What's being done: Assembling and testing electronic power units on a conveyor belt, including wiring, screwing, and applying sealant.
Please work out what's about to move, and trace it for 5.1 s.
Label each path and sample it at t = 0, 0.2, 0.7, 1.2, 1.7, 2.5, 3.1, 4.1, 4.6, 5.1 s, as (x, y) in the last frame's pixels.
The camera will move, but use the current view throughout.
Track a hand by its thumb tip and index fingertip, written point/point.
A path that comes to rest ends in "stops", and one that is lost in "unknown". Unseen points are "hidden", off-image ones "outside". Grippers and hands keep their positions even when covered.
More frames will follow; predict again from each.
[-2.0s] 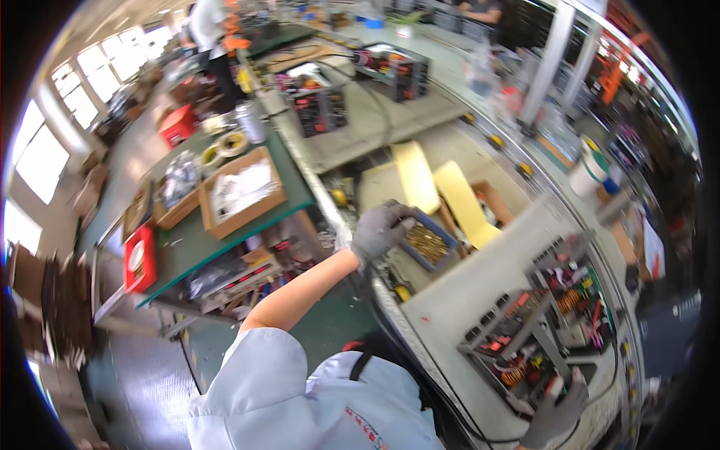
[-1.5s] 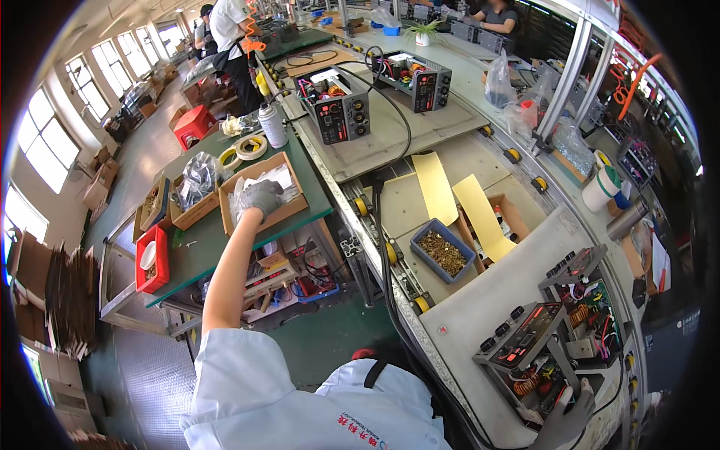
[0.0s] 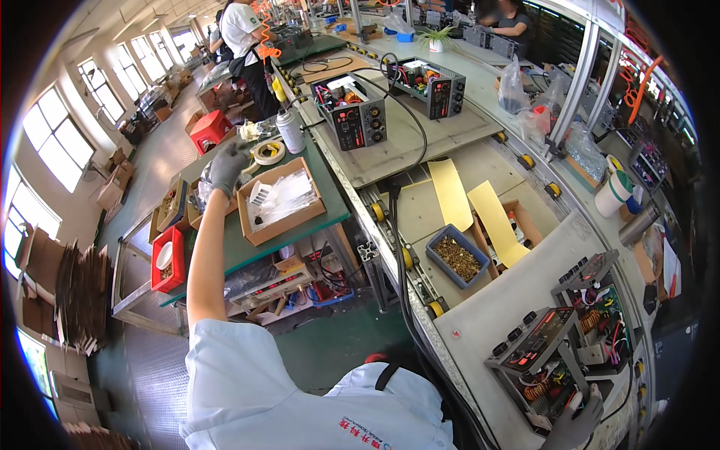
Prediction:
bunch of white plastic pieces: (214, 178) (243, 194) (464, 259) stops
white cable tie: hidden hidden hidden (496, 248) (526, 400) (590, 341) (576, 345) (567, 343) (563, 343) (556, 339)
left hand: (251, 153)/(246, 148) (263, 188)/(258, 185) (461, 253)/(465, 242) (489, 272)/(490, 255) (517, 410)/(515, 414) (509, 339)/(516, 329) (523, 344)/(518, 352) (525, 338)/(521, 347) (532, 333)/(528, 336) (525, 335)/(523, 338)

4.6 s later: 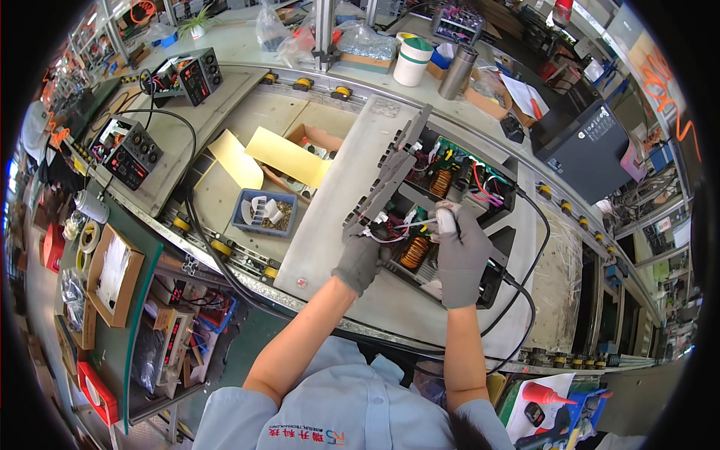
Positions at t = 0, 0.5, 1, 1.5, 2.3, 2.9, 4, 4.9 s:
open black power unit: (452, 174) (452, 174) (452, 174) (452, 174) (452, 174) (452, 174) (452, 174) (450, 151)
white cable tie: (415, 224) (401, 225) (394, 232) (396, 232) (396, 238) (392, 229) stops
white cable tie: hidden hidden (383, 289) (383, 258) (377, 269) (374, 259) (484, 123) (436, 132)
left hand: (384, 231)/(382, 236) (375, 239)/(378, 241) (388, 264)/(392, 250) (398, 244)/(388, 232) (394, 254)/(385, 243) (380, 242)/(377, 231) (372, 153)/(362, 135) (412, 156)/(415, 162)
right hand: (447, 218)/(439, 208) (427, 224)/(426, 216) (408, 235)/(405, 225) (417, 232)/(407, 221) (403, 253)/(408, 247) (403, 254)/(408, 235) (520, 120)/(519, 115) (454, 117)/(456, 116)

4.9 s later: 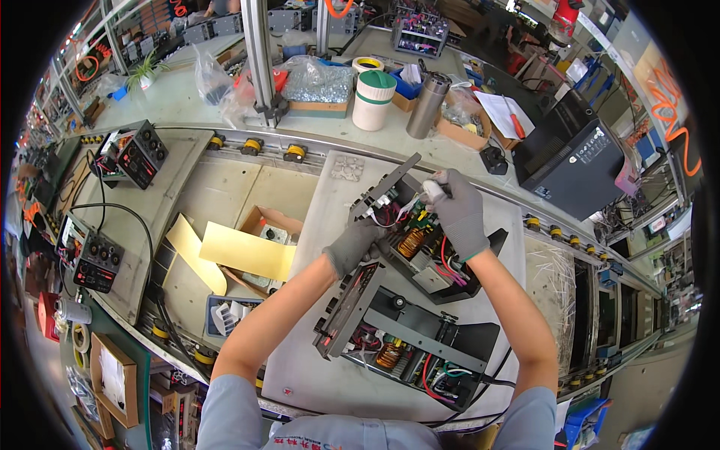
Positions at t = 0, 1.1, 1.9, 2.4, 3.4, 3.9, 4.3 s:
white cable tie: (407, 207) (409, 202) (391, 223) (392, 217) (391, 219) (391, 220) (386, 241)
left hand: (381, 231)/(386, 235) (387, 211)/(390, 221) (374, 225)/(377, 233) (384, 243)/(389, 234) (394, 231)/(387, 219) (398, 234)/(395, 216) (384, 224)/(383, 218)
right hand: (427, 185)/(430, 182) (428, 185)/(432, 184) (406, 218)/(410, 211) (403, 217)/(401, 210) (402, 223)/(398, 209) (402, 224)/(402, 213) (394, 256)/(396, 254)

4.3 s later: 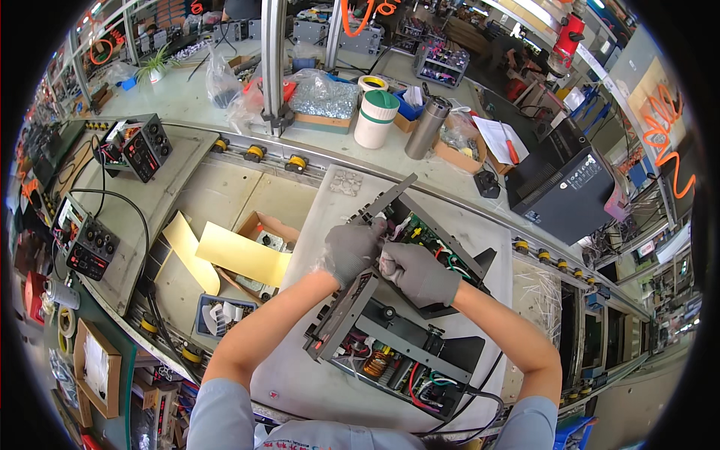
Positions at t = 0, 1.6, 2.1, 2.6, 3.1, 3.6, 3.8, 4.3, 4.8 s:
open black power unit: (419, 245) (417, 283) (417, 283) (415, 270) (410, 255) (407, 249) (407, 250) (405, 256) (408, 250)
white cable tie: (379, 254) hidden hidden hidden (387, 236) (369, 242) (370, 241) hidden hidden
orange-handled cutting pliers: hidden hidden (492, 281) (454, 247) (408, 228) (388, 225) (384, 220) (394, 240) (387, 366)
left hand: (378, 238)/(377, 232) (369, 259)/(361, 225) (513, 272)/(510, 258) (374, 269)/(372, 224) (376, 253)/(390, 238) (355, 263)/(369, 248) (358, 261)/(369, 247) (330, 233)/(336, 232) (360, 392)/(373, 374)
right hand: (387, 269)/(388, 267) outside (474, 296)/(509, 272) (462, 264)/(458, 228) (431, 226)/(415, 212) (410, 222)/(393, 211) (407, 221)/(393, 214) (413, 245)/(406, 236) (419, 354)/(399, 340)

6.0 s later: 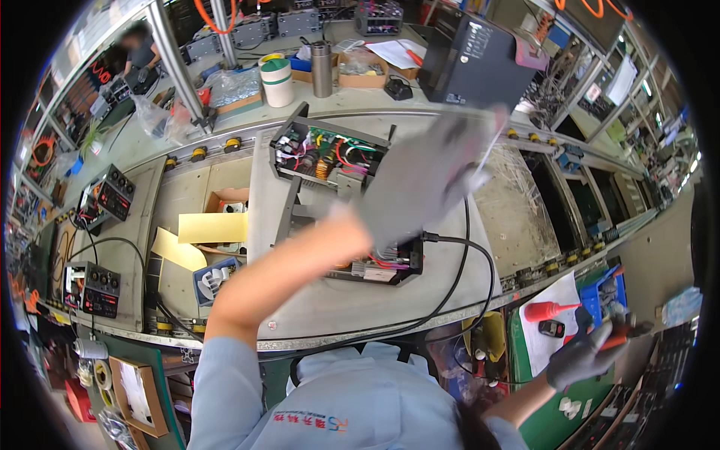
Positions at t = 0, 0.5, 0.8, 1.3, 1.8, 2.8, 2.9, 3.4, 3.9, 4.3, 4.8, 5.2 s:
open black power unit: (332, 155) (329, 158) (345, 169) (345, 187) (345, 186) (348, 178) (344, 178) (338, 183) (338, 183) (338, 183) (362, 187) (357, 184)
orange-handled cutting pliers: (621, 335) (565, 391) hidden hidden hidden hidden hidden hidden hidden hidden hidden hidden
small black and orange knob: hidden hidden hidden hidden hidden hidden (228, 188) (240, 197) (257, 209) (274, 221) (274, 208) (287, 203)
left hand: (474, 187)/(485, 123) (292, 138)/(277, 132) (299, 164)/(278, 165) (311, 193)/(287, 192) (235, 206)/(235, 203) (237, 188)/(236, 184) (221, 184)/(223, 178) (226, 209)/(238, 200) (248, 225)/(272, 224) (254, 216)/(275, 216) (265, 203)/(280, 205) (278, 202)/(292, 201)
right hand: (610, 328)/(627, 327) (563, 392)/(570, 402) (585, 331)/(600, 329) (421, 227)/(425, 198) (431, 223)/(434, 213) (296, 224)/(295, 218) (292, 218)/(292, 214) (312, 287)/(309, 283) (315, 302)/(313, 300) (297, 280)/(299, 273) (394, 133)/(394, 128) (403, 133)/(403, 129)

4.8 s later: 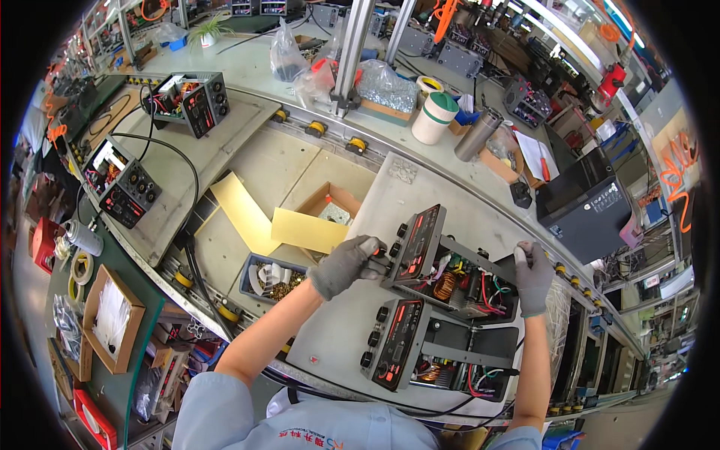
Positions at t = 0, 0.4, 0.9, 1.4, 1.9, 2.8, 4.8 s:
open black power unit: (453, 270) (454, 267) (456, 271) (457, 272) (457, 272) (452, 268) (454, 253)
small black and orange knob: (379, 250) (396, 255) (401, 258) (402, 259) (401, 260) (403, 260) (396, 263)
left hand: (376, 241)/(384, 248) (394, 254)/(401, 256) (402, 255)/(406, 255) (401, 262)/(407, 259) (401, 263)/(406, 263) (397, 254)/(403, 246) (372, 359)/(378, 350)

